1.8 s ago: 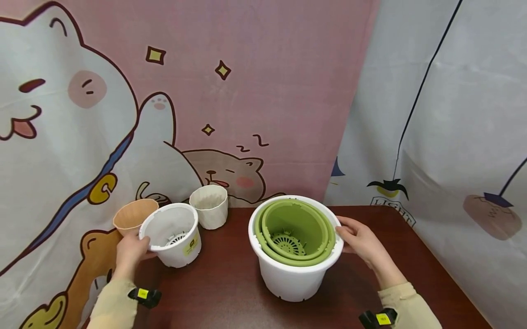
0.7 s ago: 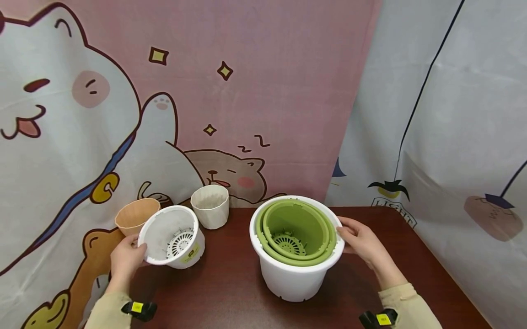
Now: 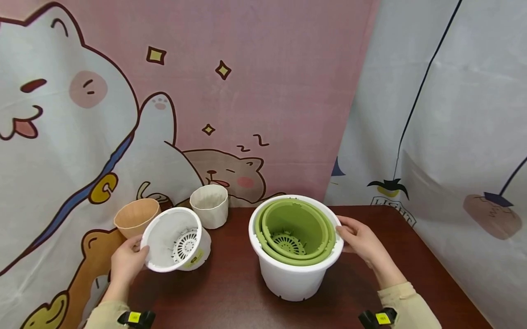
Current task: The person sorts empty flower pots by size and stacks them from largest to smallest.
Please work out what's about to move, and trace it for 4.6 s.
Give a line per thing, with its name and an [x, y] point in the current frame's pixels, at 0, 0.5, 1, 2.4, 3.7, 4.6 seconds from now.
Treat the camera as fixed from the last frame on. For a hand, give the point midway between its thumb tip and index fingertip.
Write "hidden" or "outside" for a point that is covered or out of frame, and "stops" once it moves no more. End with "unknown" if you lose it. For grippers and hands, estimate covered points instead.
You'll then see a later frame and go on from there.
medium white flower pot with yellow label: [176, 239] [182, 237] [187, 232] [206, 197] [241, 184] [271, 185]
left hand: [150, 244] [156, 238] [160, 229] [177, 191] [211, 171] [244, 166]

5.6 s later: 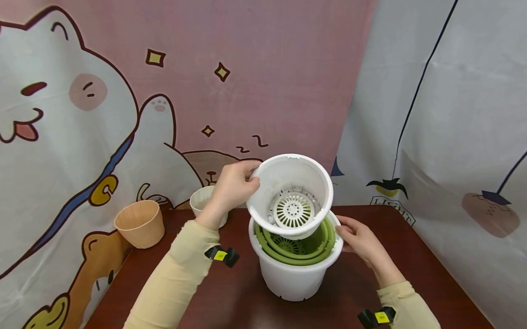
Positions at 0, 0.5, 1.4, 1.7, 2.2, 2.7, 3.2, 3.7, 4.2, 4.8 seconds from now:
medium white flower pot with yellow label: [291, 196] [296, 203] [301, 214] [303, 217] [302, 218] [300, 221] [299, 222] stops
left hand: [267, 173] [273, 179] [275, 193] [282, 195] [281, 192] [279, 199] [277, 202] [277, 202] [275, 204] [265, 202]

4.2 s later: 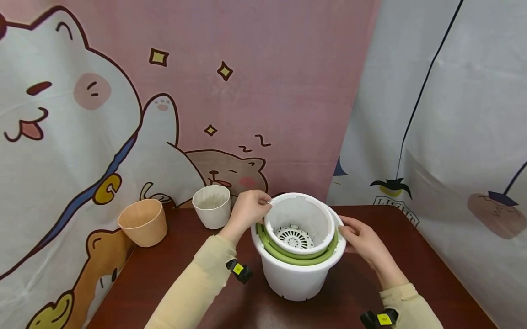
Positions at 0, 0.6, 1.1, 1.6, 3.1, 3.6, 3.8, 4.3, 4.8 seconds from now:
left hand: [277, 204] [268, 201] [262, 207] [252, 210] [232, 207] [230, 205] [230, 207] [229, 208] [228, 212]

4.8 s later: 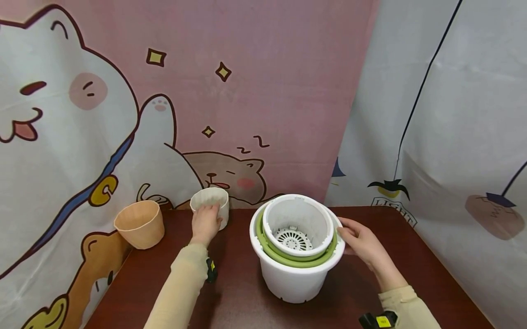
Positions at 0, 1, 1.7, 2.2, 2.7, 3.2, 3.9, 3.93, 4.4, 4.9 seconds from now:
small cream ribbed flower pot: [210, 209] [214, 217] [219, 221] [223, 212] [229, 200] [230, 189] [237, 176] [238, 175] [255, 174] [281, 183]
left hand: [226, 213] [225, 222] [227, 222] [230, 216] [234, 208] [234, 198] [239, 186] [240, 186] [253, 186] [273, 193]

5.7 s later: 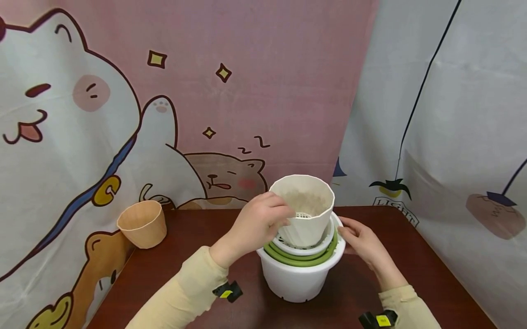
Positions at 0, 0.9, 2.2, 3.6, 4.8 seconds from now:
small cream ribbed flower pot: [301, 210] [300, 219] [299, 223] stops
left hand: [297, 219] [296, 231] [295, 237] [269, 230] [231, 241]

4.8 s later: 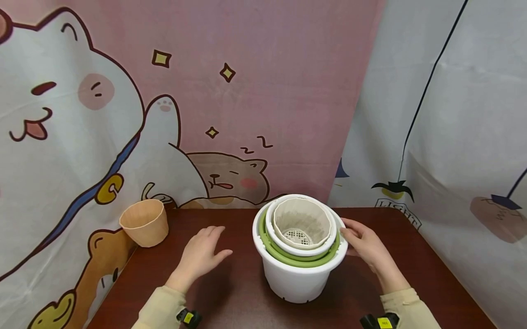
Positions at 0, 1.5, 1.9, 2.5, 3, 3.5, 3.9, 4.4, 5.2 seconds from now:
small orange flower pot: [145, 223] [145, 223] [144, 223] [144, 223] [144, 222] [149, 224] [151, 228] [155, 231] [170, 234]
left hand: [233, 241] [179, 227] [166, 225] [159, 222] [162, 224] [160, 231] [161, 233] [164, 235] [174, 235]

